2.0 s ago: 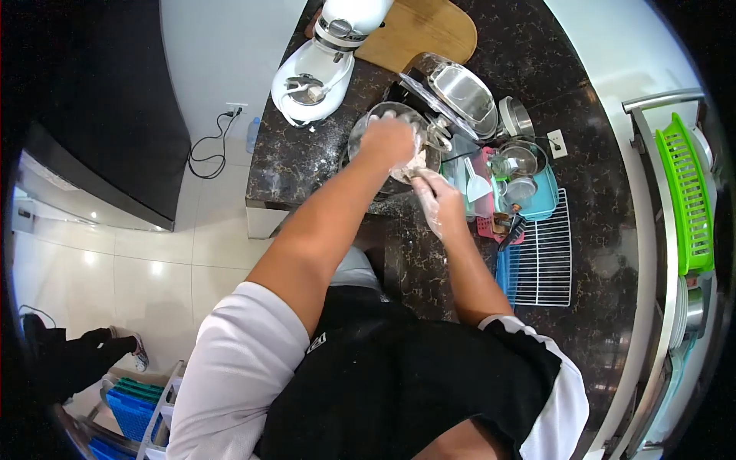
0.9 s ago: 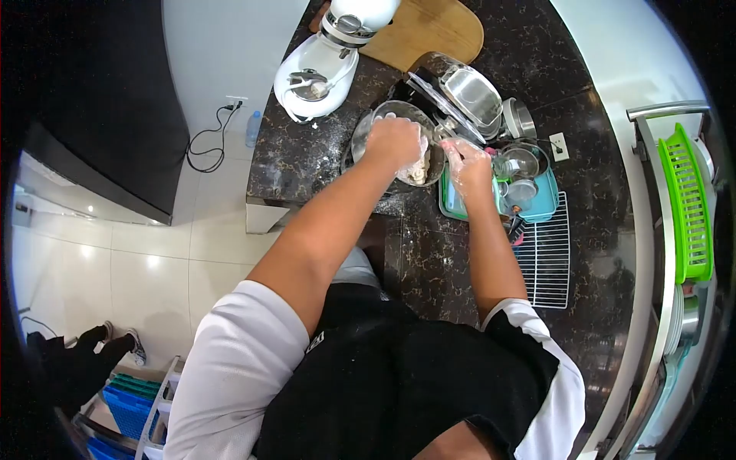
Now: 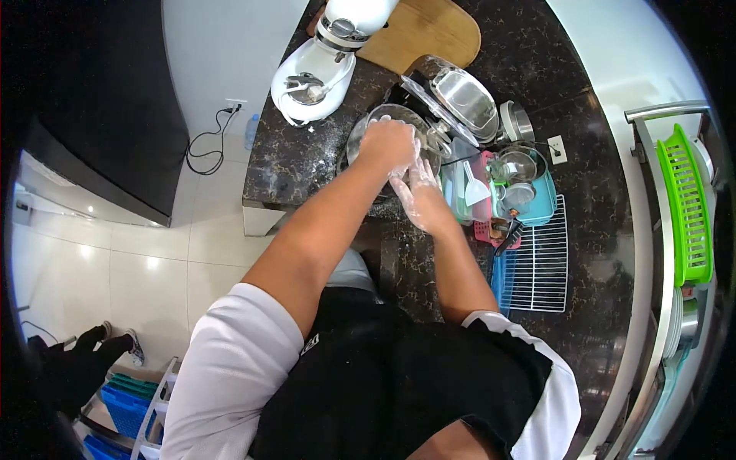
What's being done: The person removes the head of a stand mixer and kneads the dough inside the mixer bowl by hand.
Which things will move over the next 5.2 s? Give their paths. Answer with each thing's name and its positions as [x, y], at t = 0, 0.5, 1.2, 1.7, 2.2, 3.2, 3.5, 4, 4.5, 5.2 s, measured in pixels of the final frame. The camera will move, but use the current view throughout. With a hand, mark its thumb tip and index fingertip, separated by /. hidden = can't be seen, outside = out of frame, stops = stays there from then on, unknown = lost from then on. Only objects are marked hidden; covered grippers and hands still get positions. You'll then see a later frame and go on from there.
pale dough: [412, 163] [406, 158] [394, 162] [387, 160] [391, 161] [392, 160] [393, 161] [382, 144] [385, 150] [390, 155]
left hand: [414, 142]/[398, 140] [410, 113]/[413, 106] [408, 116]/[409, 104] [409, 121]/[411, 110] unknown
right hand: [401, 177]/[415, 158] [409, 148]/[417, 145] [416, 161]/[425, 142] [411, 163]/[427, 147] [411, 173]/[422, 146] [412, 174]/[413, 153] [413, 188]/[409, 173] [414, 178]/[406, 167] [414, 170]/[413, 166] [420, 166]/[420, 159]

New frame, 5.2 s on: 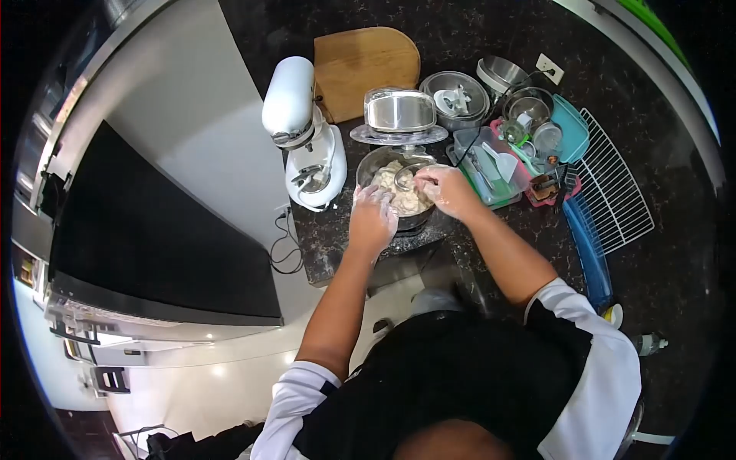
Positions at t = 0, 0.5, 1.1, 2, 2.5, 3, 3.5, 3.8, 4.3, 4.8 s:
right hand: [415, 189]/[416, 182] [407, 189]/[408, 183] [419, 219]/[418, 208] [420, 194]/[420, 185] [422, 212]/[426, 209] [423, 312]/[431, 313] [421, 317]/[429, 318] [422, 304]/[426, 304] [427, 320]/[428, 316] [438, 320]/[435, 318]

